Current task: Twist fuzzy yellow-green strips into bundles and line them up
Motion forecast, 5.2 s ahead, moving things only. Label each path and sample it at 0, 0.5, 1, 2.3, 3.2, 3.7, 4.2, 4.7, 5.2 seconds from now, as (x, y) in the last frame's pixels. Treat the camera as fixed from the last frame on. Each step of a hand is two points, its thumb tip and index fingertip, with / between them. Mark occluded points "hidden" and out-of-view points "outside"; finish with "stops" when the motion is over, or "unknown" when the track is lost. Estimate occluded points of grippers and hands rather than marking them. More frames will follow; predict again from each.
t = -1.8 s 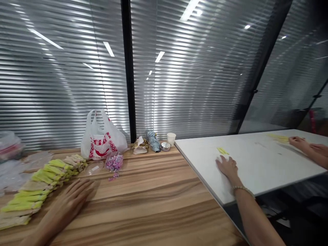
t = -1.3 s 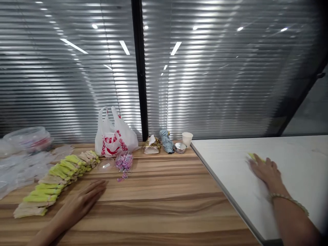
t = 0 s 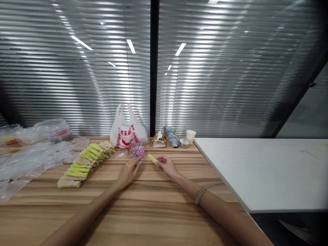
bunch of fuzzy yellow-green strips: (153, 159) (144, 164) (145, 168) (146, 167) (145, 167) (144, 168) (144, 170) (145, 168) (146, 165)
left hand: (140, 164)/(143, 158) (142, 166)/(144, 162) (143, 165)/(143, 167) (143, 165)/(143, 164) (146, 170)/(145, 164) (145, 169)/(144, 168) (145, 170)/(144, 169) (141, 169)/(141, 159) (136, 167)/(138, 166)
right hand: (156, 162)/(156, 160) (150, 167)/(147, 166) (149, 168)/(146, 167) (150, 167)/(146, 166) (150, 169)/(145, 168) (149, 172)/(145, 170) (148, 173)/(145, 170) (151, 171)/(146, 167) (152, 171)/(147, 165)

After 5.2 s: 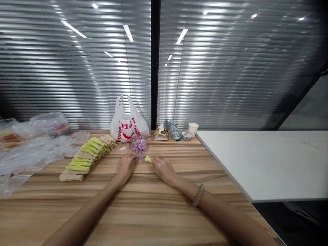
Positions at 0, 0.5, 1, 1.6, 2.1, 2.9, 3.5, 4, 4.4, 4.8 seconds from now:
bunch of fuzzy yellow-green strips: (148, 159) (148, 158) (151, 158) (151, 159) (152, 155) stops
small purple elastic band: hidden hidden (144, 159) (145, 159) (147, 160) (148, 161) (147, 160) (149, 161) stops
left hand: (138, 160)/(140, 159) (139, 158)/(141, 158) (144, 159)/(145, 159) (144, 159)/(145, 159) (147, 161)/(148, 163) (148, 163)/(149, 163) (147, 162)/(148, 158) (148, 163)/(149, 158) (148, 163)/(149, 159) (149, 164)/(150, 162)

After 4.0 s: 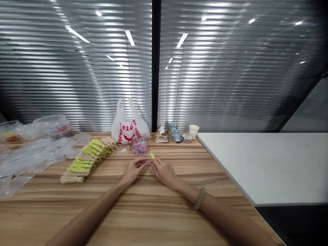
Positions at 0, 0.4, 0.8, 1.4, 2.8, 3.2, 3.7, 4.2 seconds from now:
left hand: (148, 163)/(149, 159) (148, 164)/(149, 160) (149, 165)/(150, 163) (149, 165)/(149, 165) (151, 166)/(149, 166) (151, 167)/(150, 168) stops

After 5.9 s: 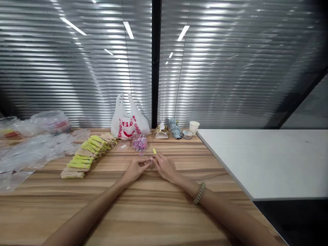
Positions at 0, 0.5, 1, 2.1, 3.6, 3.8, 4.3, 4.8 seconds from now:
bunch of fuzzy yellow-green strips: (155, 152) (156, 152) (152, 156) (148, 161) (153, 155) (152, 156) (149, 161) (149, 163)
left hand: (152, 165)/(154, 160) (151, 166)/(151, 156) (149, 161)/(147, 153) (149, 163)/(150, 160) (150, 162)/(151, 164) (148, 160)/(149, 161) stops

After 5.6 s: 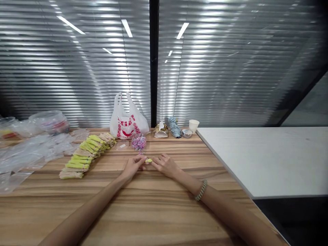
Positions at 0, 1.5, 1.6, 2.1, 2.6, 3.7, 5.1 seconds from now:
bunch of fuzzy yellow-green strips: (149, 161) (147, 158) (147, 157) (146, 156) (139, 157) (146, 157) (147, 158)
left hand: (148, 158)/(149, 159) (148, 159)/(148, 158) (147, 158)/(146, 158) (147, 158)/(147, 157) (139, 152)/(138, 153) (148, 160)/(147, 153) (146, 160)/(145, 159)
right hand: (154, 164)/(151, 163) (153, 164)/(150, 162) (153, 163)/(148, 161) (152, 166)/(146, 163) (152, 167)/(144, 164) (154, 158)/(152, 155) (154, 158)/(153, 157)

